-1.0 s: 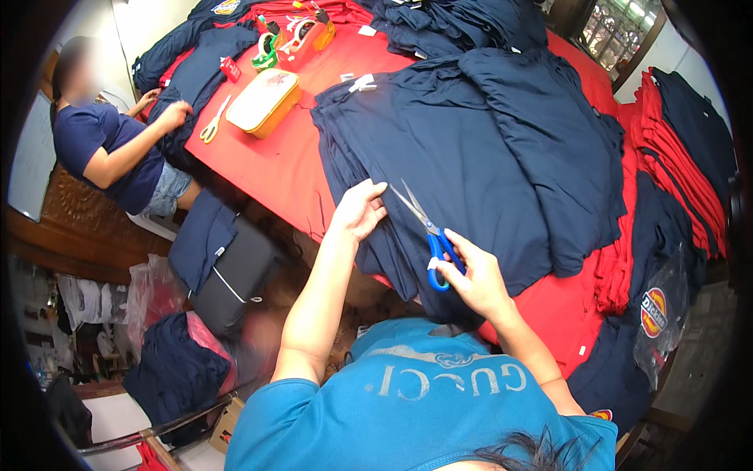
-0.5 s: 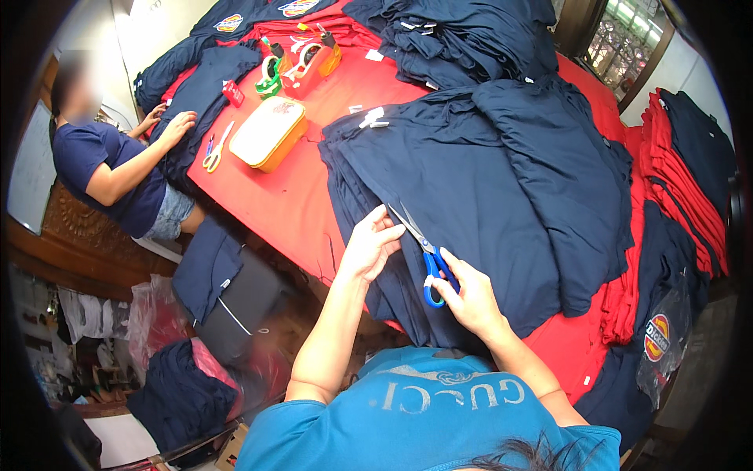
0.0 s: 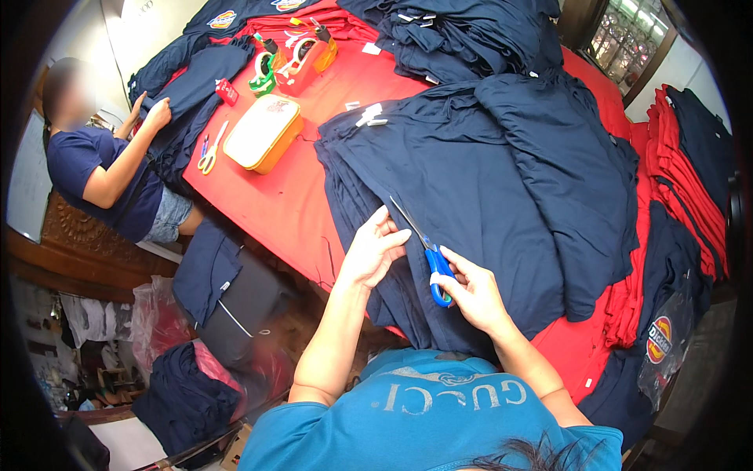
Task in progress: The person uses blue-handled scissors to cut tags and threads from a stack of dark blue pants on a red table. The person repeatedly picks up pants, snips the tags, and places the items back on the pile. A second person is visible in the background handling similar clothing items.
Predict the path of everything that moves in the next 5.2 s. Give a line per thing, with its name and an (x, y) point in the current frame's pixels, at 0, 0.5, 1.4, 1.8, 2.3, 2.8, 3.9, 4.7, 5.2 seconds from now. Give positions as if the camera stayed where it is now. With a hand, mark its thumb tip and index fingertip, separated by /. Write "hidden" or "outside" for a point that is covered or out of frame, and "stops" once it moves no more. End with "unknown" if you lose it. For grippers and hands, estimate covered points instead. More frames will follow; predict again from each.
blue-handled scissors: (429, 250) (427, 240) (435, 254) (482, 322) (464, 361) (688, 291) (499, 352) (487, 367) (491, 361)
dark blue pants: (445, 206) (445, 203) (444, 205) (448, 213) (457, 220) (591, 197) (584, 212) stops
dark blue pants: hidden hidden hidden hidden hidden (491, 268) (462, 246) (476, 268) (483, 257)
left hand: (410, 232)/(409, 203) (406, 225)/(407, 197) (381, 232)/(368, 208) (401, 242)/(396, 231) (354, 145)/(345, 140) (567, 48)/outside (451, 368)/(443, 371) (399, 159)/(414, 103) (230, 130)/(180, 123)
right hand: (439, 278)/(442, 251) (440, 272)/(443, 243) (454, 272)/(437, 256) (493, 358)/(493, 315) (481, 370)/(467, 353) (672, 295)/(686, 290) (502, 376)/(505, 353) (494, 380)/(493, 361) (501, 378)/(497, 352)

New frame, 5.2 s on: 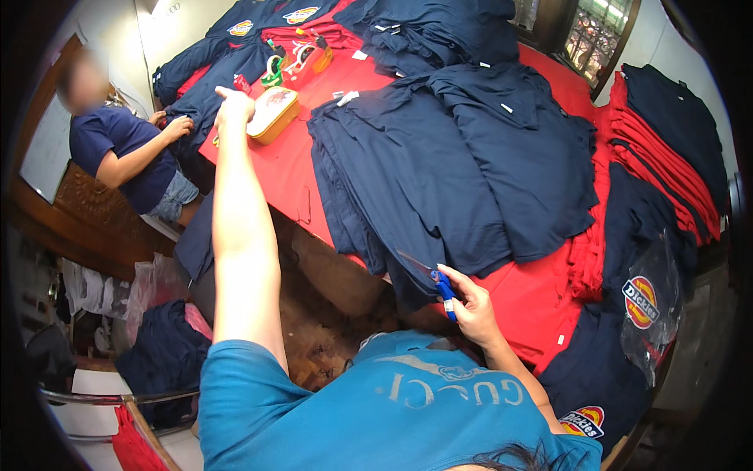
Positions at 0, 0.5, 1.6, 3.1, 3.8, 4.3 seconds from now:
blue-handled scissors: (437, 277) (408, 293) (652, 259) (442, 310) (434, 293) (435, 293)
dark blue pants: (418, 177) (416, 180) (521, 158) (521, 172) stops
dark blue pants: hidden hidden (428, 191) (415, 201) (419, 194) (421, 192)
left hand: (248, 100)/(214, 93) (403, 272)/(407, 287) (461, 92)/(462, 66) (394, 262)/(399, 260) (413, 271)/(414, 254) (414, 273)/(414, 254)
right hand: (450, 300)/(441, 266) (431, 306)/(419, 278) (628, 262)/(640, 255) (452, 342)/(456, 309) (441, 326)/(448, 294) (442, 324)/(442, 301)

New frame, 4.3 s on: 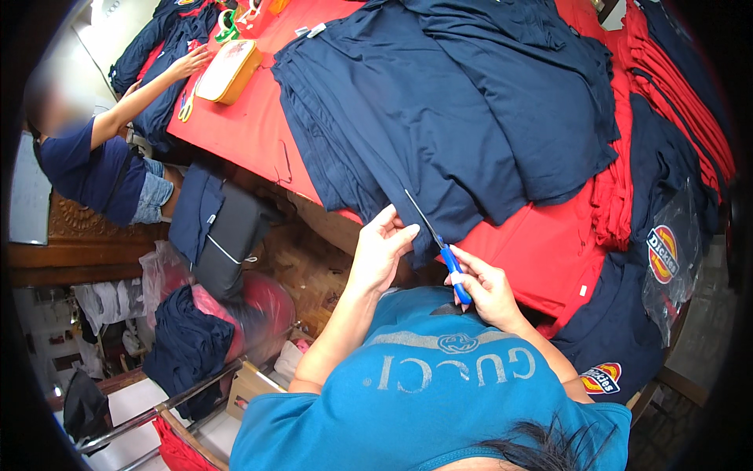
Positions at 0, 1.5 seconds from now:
blue-handled scissors: (442, 246) (418, 200)
dark blue pants: (412, 130) (399, 111)
left hand: (416, 229)/(413, 204) (393, 186)/(386, 153)
right hand: (454, 284)/(452, 253) (433, 234)/(429, 203)

